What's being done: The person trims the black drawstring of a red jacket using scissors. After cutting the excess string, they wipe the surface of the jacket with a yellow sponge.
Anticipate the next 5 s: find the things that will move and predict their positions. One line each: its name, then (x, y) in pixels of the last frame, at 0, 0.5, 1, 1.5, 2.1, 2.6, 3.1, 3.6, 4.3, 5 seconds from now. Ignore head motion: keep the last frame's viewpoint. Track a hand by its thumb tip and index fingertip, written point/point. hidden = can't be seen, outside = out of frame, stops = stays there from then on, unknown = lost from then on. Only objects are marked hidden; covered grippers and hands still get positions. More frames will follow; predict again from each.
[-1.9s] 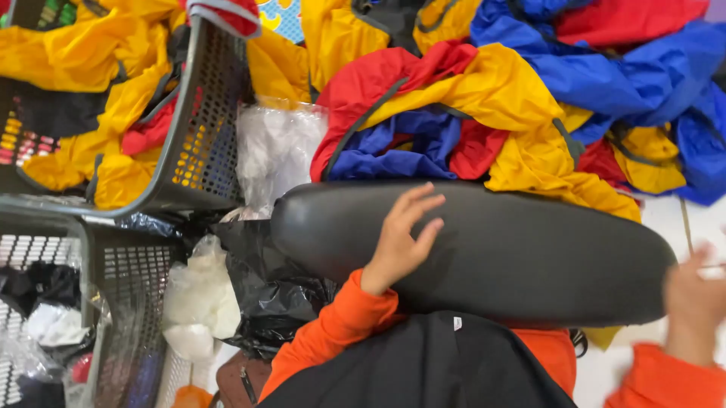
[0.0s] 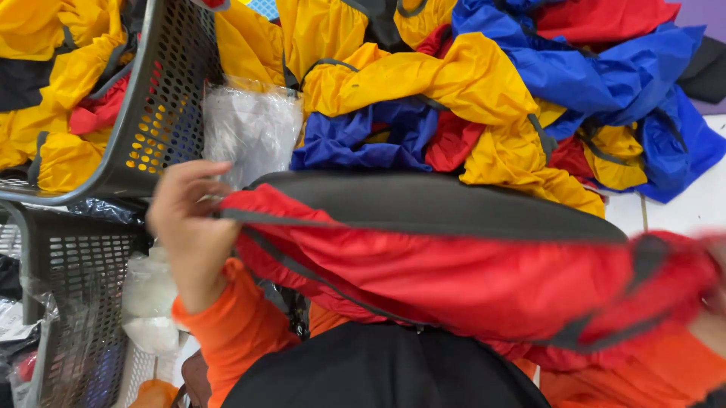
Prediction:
red jacket with dark trim: (465, 283) (441, 248) (443, 244) (429, 249) (434, 252) (435, 262) (470, 248) (469, 263) (443, 250) (423, 232)
black-handled scissors: hidden hidden hidden hidden hidden hidden hidden hidden (625, 389) (469, 200)
left hand: (243, 203)/(222, 170) (373, 217)/(366, 180) (403, 215)/(398, 188) (380, 200)/(373, 185) (377, 204)/(374, 203) (401, 229)/(388, 241) (427, 233)/(432, 217) (490, 213)/(485, 197) (447, 230)/(452, 215) (426, 219)/(428, 205)

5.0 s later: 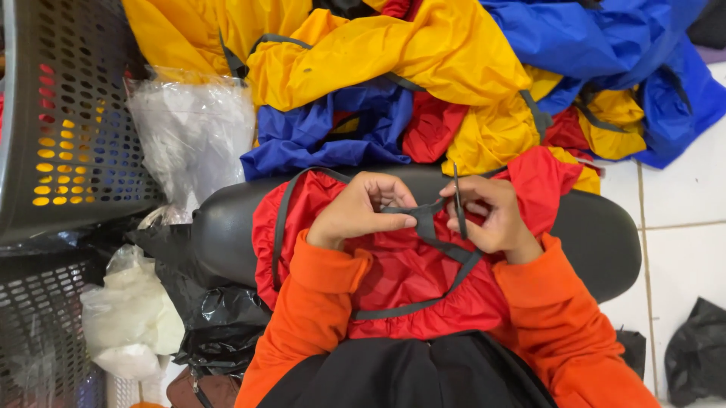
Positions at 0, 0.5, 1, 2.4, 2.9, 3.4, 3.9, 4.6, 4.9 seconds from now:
red jacket with dark trim: (414, 261) (406, 241) (404, 242) (404, 246) stops
black-handled scissors: (459, 204) (456, 205) (442, 211) (435, 216) (453, 217) (443, 214) (438, 216) stops
left hand: (412, 227)/(413, 209) (408, 210)/(409, 198) (407, 207)/(411, 197) (408, 211)/(413, 199) (407, 207)/(407, 181) (402, 203)/(410, 179) (402, 202)/(410, 175) (403, 196)/(406, 171) (402, 194)/(404, 172)

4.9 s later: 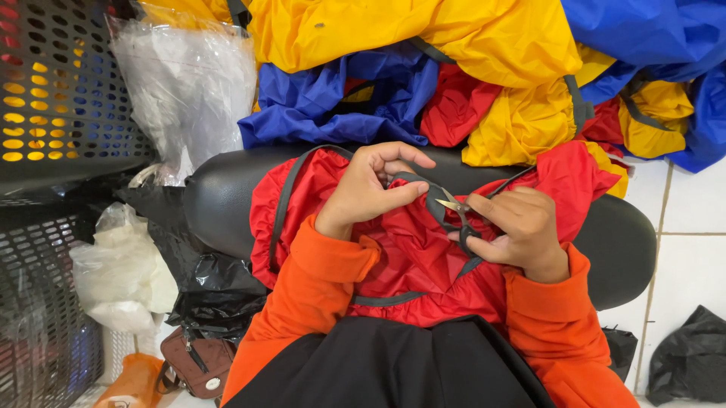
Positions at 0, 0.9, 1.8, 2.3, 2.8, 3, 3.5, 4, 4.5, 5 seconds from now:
black-handled scissors: (461, 212) (458, 207) (501, 205) (504, 212) (485, 203) (485, 193) (465, 200) (463, 196) (466, 193) (460, 196)
left hand: (423, 188)/(429, 163) (420, 181)/(426, 154) (414, 184)/(427, 157) (418, 184)/(430, 158) (426, 194)/(433, 162) (425, 191)/(433, 165) (419, 181)/(423, 158) (413, 178)/(417, 157) stops
right hand: (459, 228)/(466, 202) (465, 218)/(464, 193) (474, 208)/(490, 181) (466, 228)/(483, 195) (464, 201)/(473, 181) (466, 194)/(474, 173) (462, 200)/(472, 180) (468, 204)/(474, 176) (466, 209)/(473, 172) (461, 208)/(469, 175)

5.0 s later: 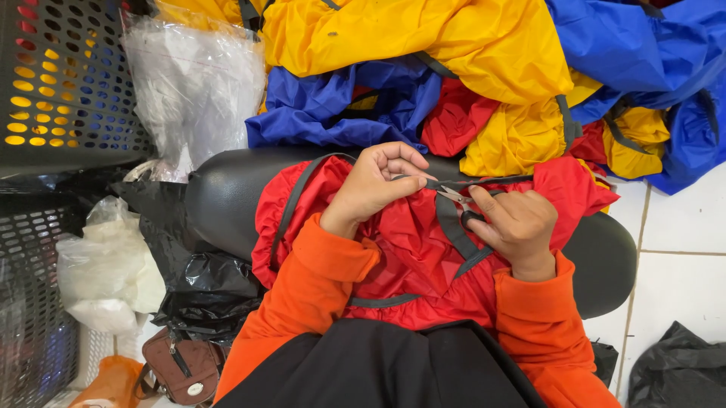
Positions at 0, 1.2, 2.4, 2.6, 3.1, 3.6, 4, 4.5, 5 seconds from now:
red jacket with dark trim: (414, 247) (415, 252) (424, 241) (424, 246) (421, 257) (426, 265) (449, 280) (449, 289) (482, 271)
black-handled scissors: (464, 203) (486, 214) (581, 182) (616, 170) (459, 218) (565, 196) (628, 226) (696, 311) outside
left hand: (420, 184)/(423, 166) (439, 208)/(453, 191) (398, 176)/(404, 163) (419, 175)/(420, 166) (444, 188)/(439, 190) (387, 232)/(377, 213) (335, 262)/(326, 269) (274, 246)/(305, 223) (314, 213)/(346, 194)
right hand: (464, 214)/(473, 183) (463, 232)/(467, 203) (555, 183)/(561, 177) (585, 162)/(593, 161) (440, 230)/(445, 206) (525, 210)/(544, 182) (585, 245)/(610, 218) (700, 343)/outside (659, 284)/(725, 316)

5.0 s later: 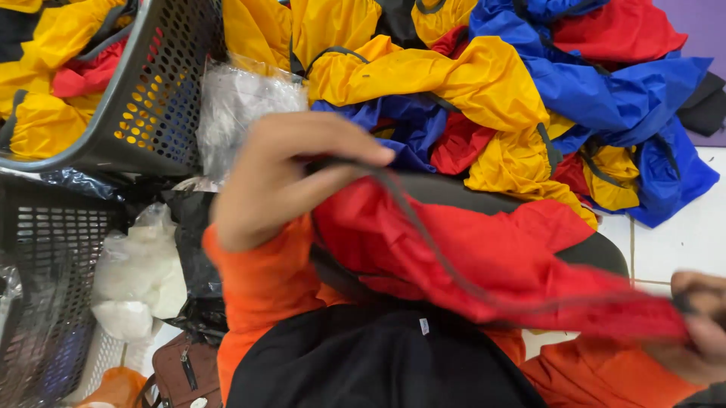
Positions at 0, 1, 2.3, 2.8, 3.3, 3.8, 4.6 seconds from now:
red jacket with dark trim: (476, 261) (434, 239) (457, 217) (460, 211) (465, 204) (462, 211) (495, 197)
black-handled scissors: (694, 304) (518, 194) (654, 196) (643, 195) (576, 186) (509, 220) (638, 212)
left hand: (354, 177)/(380, 158) (398, 174)/(388, 186) (375, 164)/(392, 165) (362, 161)/(379, 162) (421, 184)/(440, 181) (412, 183)/(442, 175) (428, 175)/(432, 160)
right hand: (632, 298)/(687, 317) (494, 219)/(501, 191) (614, 242)/(589, 237) (623, 190)/(641, 181) (533, 184)/(559, 166) (488, 236)/(492, 202) (628, 231)/(637, 199)

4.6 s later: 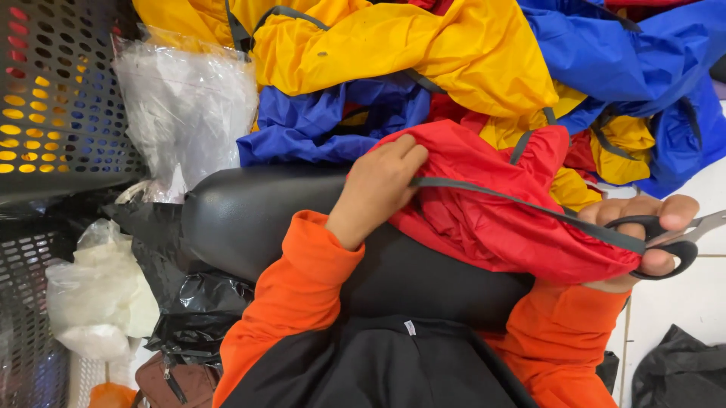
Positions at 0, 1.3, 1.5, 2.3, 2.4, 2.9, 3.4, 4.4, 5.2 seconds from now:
red jacket with dark trim: (493, 210) (462, 235) (476, 240) (465, 240) (456, 241) (445, 246) (458, 239) (454, 229) (458, 237)
black-handled scissors: (672, 238) (625, 217) (648, 225) (657, 237) (584, 245) (503, 223) (658, 184) (640, 209) (629, 196)
left hand: (414, 175)/(417, 160) (388, 192)/(422, 153) (462, 221)/(466, 161) (447, 212)/(457, 207) (448, 206)/(457, 203) (448, 209)/(457, 205) (437, 211)/(448, 208) (376, 207)/(406, 185) (394, 221)/(406, 216)
right hand: (654, 256)/(673, 226) (598, 234)/(609, 212) (629, 247)/(633, 218) (610, 222)/(675, 212) (523, 240)/(556, 220) (471, 215)/(493, 196) (632, 160)/(675, 144) (613, 219)/(630, 195) (594, 210)/(614, 182)

